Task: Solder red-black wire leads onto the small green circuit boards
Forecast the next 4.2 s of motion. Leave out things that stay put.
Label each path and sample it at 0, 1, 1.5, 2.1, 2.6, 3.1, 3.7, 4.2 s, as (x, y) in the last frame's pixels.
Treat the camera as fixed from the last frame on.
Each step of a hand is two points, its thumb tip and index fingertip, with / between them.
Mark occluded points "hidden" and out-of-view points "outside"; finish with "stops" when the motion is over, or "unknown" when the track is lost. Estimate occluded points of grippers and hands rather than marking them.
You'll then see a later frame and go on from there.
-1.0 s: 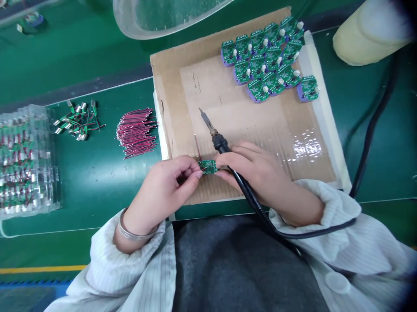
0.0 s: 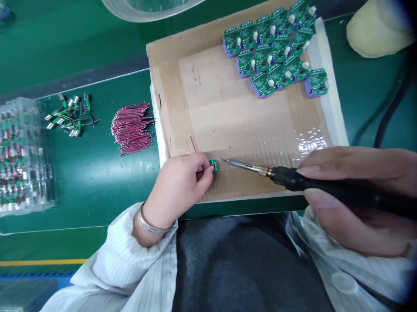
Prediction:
black soldering iron: (319, 185) (301, 188) (298, 195) (301, 194) (300, 192) (301, 193) (299, 195) (305, 195)
right hand: (300, 191)/(300, 172) (275, 187)/(267, 178) (271, 190)/(267, 192) (275, 188)/(270, 188) (279, 188)/(272, 188) (281, 188)/(274, 188) (274, 186)/(270, 186) (281, 189)/(275, 189)

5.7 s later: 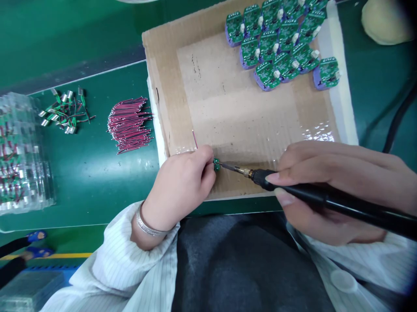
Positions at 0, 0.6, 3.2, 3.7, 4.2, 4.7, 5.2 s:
black soldering iron: (308, 193) (313, 199) hidden (248, 169) (252, 173) (247, 178) (257, 175)
small green circuit board: hidden hidden (222, 166) (221, 164) (232, 164) (231, 161) (230, 157)
red-black wire lead: hidden hidden hidden hidden (132, 150) (200, 174) (197, 175)
left hand: (209, 166)/(210, 169) (209, 165)/(208, 170) (164, 171)/(168, 153) (128, 148)/(134, 152) (135, 153)/(138, 155) (194, 178)/(200, 179) (195, 179)/(196, 181)
right hand: (282, 184)/(276, 183) (285, 190)/(284, 191) unknown

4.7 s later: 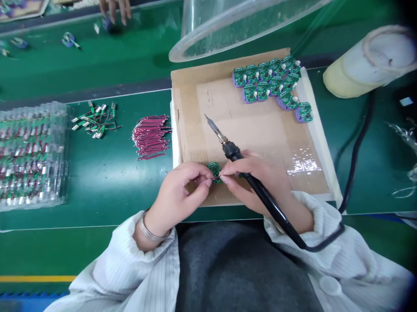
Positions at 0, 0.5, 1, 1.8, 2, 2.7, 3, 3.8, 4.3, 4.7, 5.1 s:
black soldering iron: (253, 180) (260, 178) (281, 180) (281, 196) (278, 195) (277, 197) (278, 199) (273, 199) (271, 199) (288, 177) (268, 177)
small green circuit board: (238, 170) (237, 167) (237, 167) (237, 167) (237, 167) (237, 167) (237, 167) (237, 167) (237, 167) (237, 167) (248, 164)
right hand: (224, 176)/(225, 178) (231, 175)/(228, 175) (256, 181)/(246, 164) (258, 193)/(259, 186) (257, 193)/(257, 186) (257, 193)/(255, 190) (261, 195)/(261, 194) (254, 194)/(255, 191) (253, 197)/(254, 195) (262, 179)/(256, 156) (241, 172)/(237, 162)

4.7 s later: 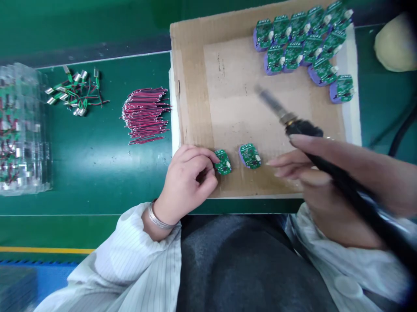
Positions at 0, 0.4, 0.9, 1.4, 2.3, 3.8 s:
black soldering iron: (336, 173) (289, 169) (245, 179) (248, 175) (296, 168) (326, 154)
small green circuit board: (222, 162) (223, 163) (216, 169) (214, 169) (222, 164) hidden
small green circuit board: (250, 156) (263, 153) hidden hidden hidden hidden
red-black wire lead: hidden hidden (198, 171) (202, 150) (208, 138) (208, 138)
USB connector with wires: hidden hidden hidden hidden (211, 154) (254, 157)
left hand: (212, 169)/(214, 176) (211, 169)/(214, 177) (175, 161)/(177, 158) (83, 116)/(81, 110) (205, 155)/(206, 163) (250, 158)/(256, 173)
right hand: (288, 173)/(288, 142) (254, 161)/(251, 149) (240, 169)/(219, 167) (231, 169)/(223, 163) (251, 157)/(254, 160) (258, 156)/(286, 151)

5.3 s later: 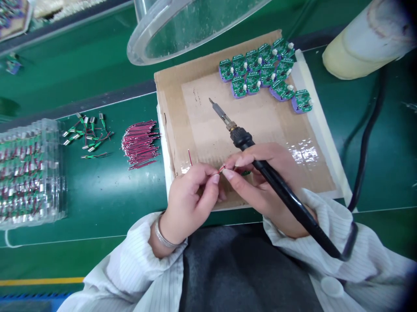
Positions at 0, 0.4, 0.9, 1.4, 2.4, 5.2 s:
black soldering iron: (267, 172) (263, 172) (278, 167) (266, 171) (296, 168) hidden
USB connector with wires: (220, 171) (219, 173) (221, 175) (218, 176) (223, 186) (204, 179)
left hand: (218, 178)/(219, 183) (216, 180)/(217, 181) (215, 181)/(217, 186) (216, 181)/(217, 184) (220, 188)/(221, 197) (202, 181)/(202, 187)
right hand: (226, 174)/(233, 169) (225, 175)/(231, 173) (232, 174)/(248, 161) (222, 175)/(236, 164) (242, 170)/(263, 166) unknown

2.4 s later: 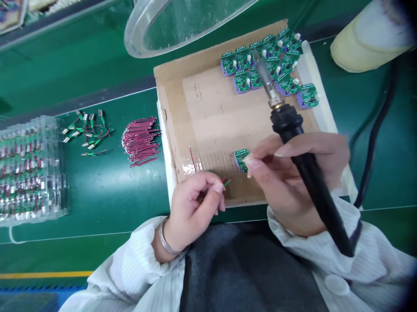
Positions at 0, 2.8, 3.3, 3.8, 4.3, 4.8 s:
black soldering iron: (305, 165) hidden hidden (282, 208) (286, 201) (286, 199)
USB connector with wires: (225, 184) (206, 177) stops
left hand: (222, 185)/(224, 195) (204, 179)/(204, 185) stops

